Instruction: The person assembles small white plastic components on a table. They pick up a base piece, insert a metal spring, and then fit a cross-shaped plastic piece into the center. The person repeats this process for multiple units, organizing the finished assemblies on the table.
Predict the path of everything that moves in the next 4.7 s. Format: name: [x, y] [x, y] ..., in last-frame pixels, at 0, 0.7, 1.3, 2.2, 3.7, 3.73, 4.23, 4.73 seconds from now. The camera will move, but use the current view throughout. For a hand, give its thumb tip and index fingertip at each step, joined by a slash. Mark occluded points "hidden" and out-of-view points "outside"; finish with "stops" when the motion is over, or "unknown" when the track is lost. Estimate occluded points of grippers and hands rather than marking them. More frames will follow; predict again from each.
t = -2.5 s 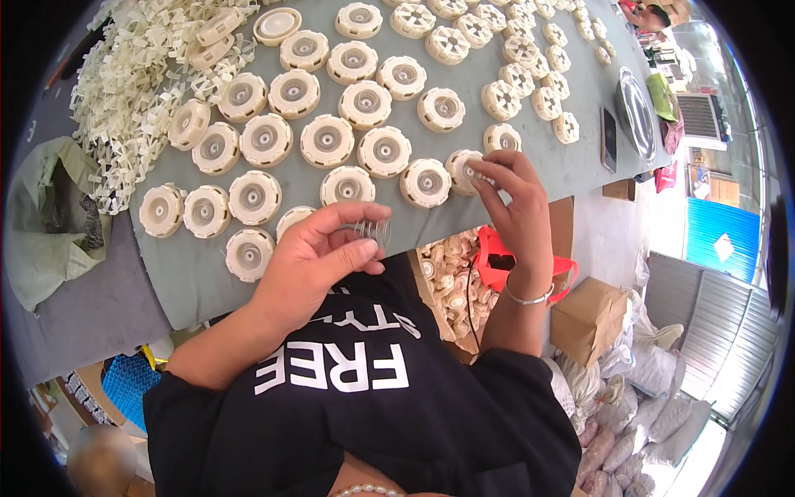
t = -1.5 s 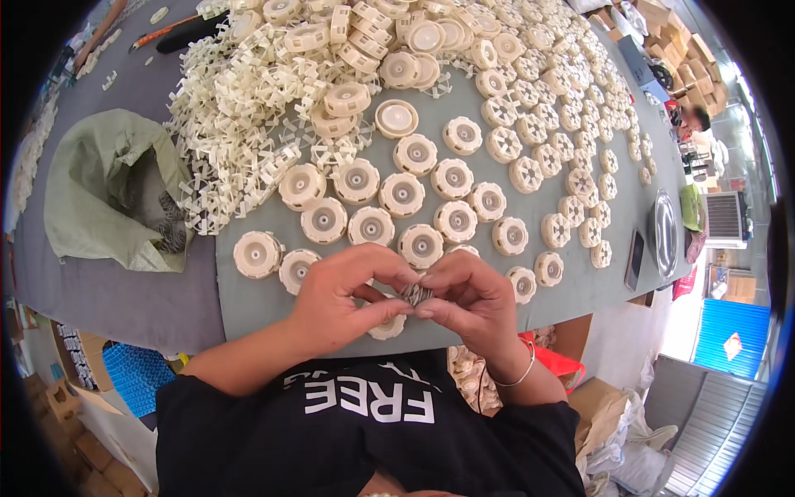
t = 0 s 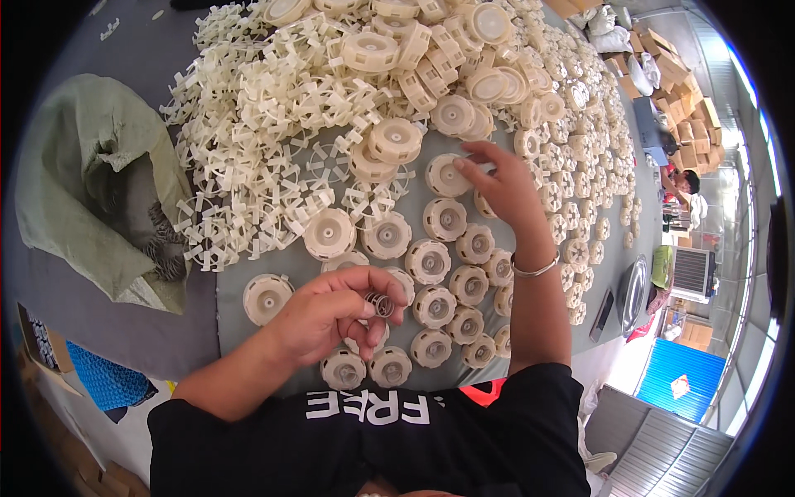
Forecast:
bunch of metal springs: [379, 304] [383, 294] [269, 237] hidden hidden hidden hidden hidden
round white plastic base: [395, 139] [395, 139] [386, 128] [233, 335] [207, 330] stops
round white plastic base: [371, 163] [371, 163] [388, 147] hidden [270, 299] stops
left hand: [368, 309]/[397, 296] [375, 293]/[392, 279] [265, 213]/[287, 212] [212, 350]/[228, 313] [158, 254]/[148, 235] [160, 245]/[150, 225] [161, 214]/[146, 195] [294, 349]/[297, 335]
right hand: [470, 163]/[468, 154] [457, 186]/[460, 166] [384, 151]/[388, 108] [262, 339]/[224, 339] [275, 373]/[269, 360] [277, 374]/[272, 362] [261, 381]/[259, 368] [406, 196]/[426, 158]

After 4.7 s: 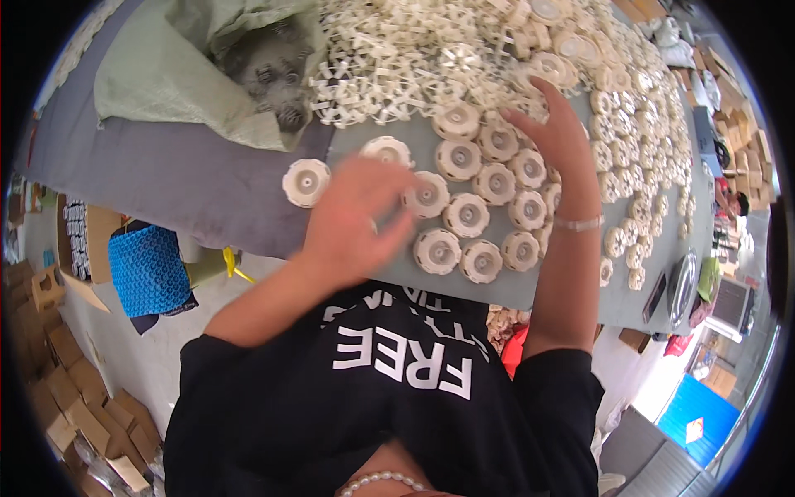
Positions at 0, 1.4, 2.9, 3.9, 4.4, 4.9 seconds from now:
white cross-shaped plastic piece: hidden [595, 297] [602, 268] hidden hidden hidden
assembled white plastic wheel: hidden [616, 239] [616, 239] [609, 221] hidden hidden
assembled white plastic wheel: hidden [637, 273] [637, 273] [617, 255] hidden hidden
assembled white plastic wheel: hidden [634, 252] [634, 252] [636, 233] hidden hidden
assembled white plastic wheel: hidden hidden hidden [578, 145] [577, 146] [621, 166]
left hand: [401, 204]/[413, 181] [584, 286]/[584, 292] [581, 278]/[599, 271] [598, 234]/[630, 203] [655, 77]/[647, 64] [606, 94]/[603, 83]
right hand: [508, 106]/[524, 81] [586, 300]/[605, 289] [596, 287]/[612, 264] [594, 243]/[638, 230] [581, 148]/[593, 122] [651, 156]/[648, 152]

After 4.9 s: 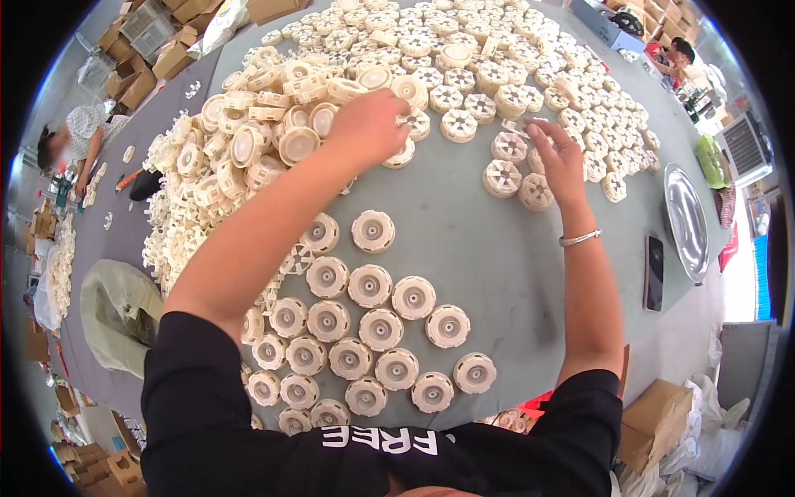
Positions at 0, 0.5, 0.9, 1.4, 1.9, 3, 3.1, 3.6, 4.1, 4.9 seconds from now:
white cross-shaped plastic piece: hidden hidden [522, 290] [536, 297] [496, 193] [450, 324] [449, 324] [450, 321] [473, 302] hidden
round white plastic base: [447, 326] [447, 326] [447, 326] [447, 326] [447, 326] [449, 325] [448, 325] [450, 322] [473, 303] hidden
round white plastic base: hidden hidden [408, 170] [388, 206] stops
round white plastic base: [407, 93] [407, 93] [407, 93] [444, 140] [440, 147] [378, 169] stops
assembled white plastic wheel: [399, 152] [458, 162] [478, 192] [478, 192] [478, 192] hidden hidden hidden hidden hidden
left hand: [408, 128]/[399, 116] [444, 173]/[455, 146] [404, 192]/[407, 153] [443, 148]/[433, 126] [441, 168]/[440, 125] [405, 360]/[436, 333] [405, 360]/[435, 331] [407, 358]/[437, 328] [416, 353]/[442, 322] [463, 376]/[485, 340]
right hand: [526, 133]/[525, 127] [519, 111]/[522, 109] [522, 290]/[531, 271] [522, 317]/[541, 281] [478, 207]/[499, 179] [447, 347]/[463, 305] [446, 345]/[462, 305] [449, 344]/[465, 304] [479, 313]/[490, 272] [526, 365]/[544, 335]

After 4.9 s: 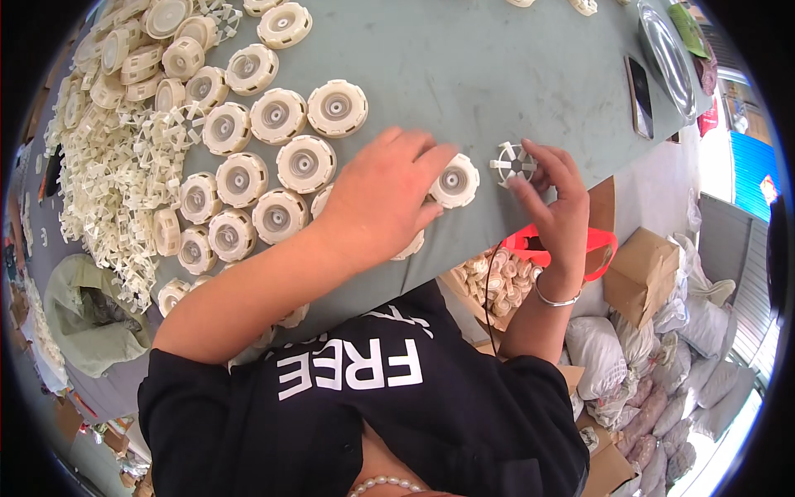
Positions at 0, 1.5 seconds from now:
left hand: [434, 207]/[451, 151] [193, 71]/[167, 52]
right hand: [512, 184]/[526, 145] [420, 35]/outside

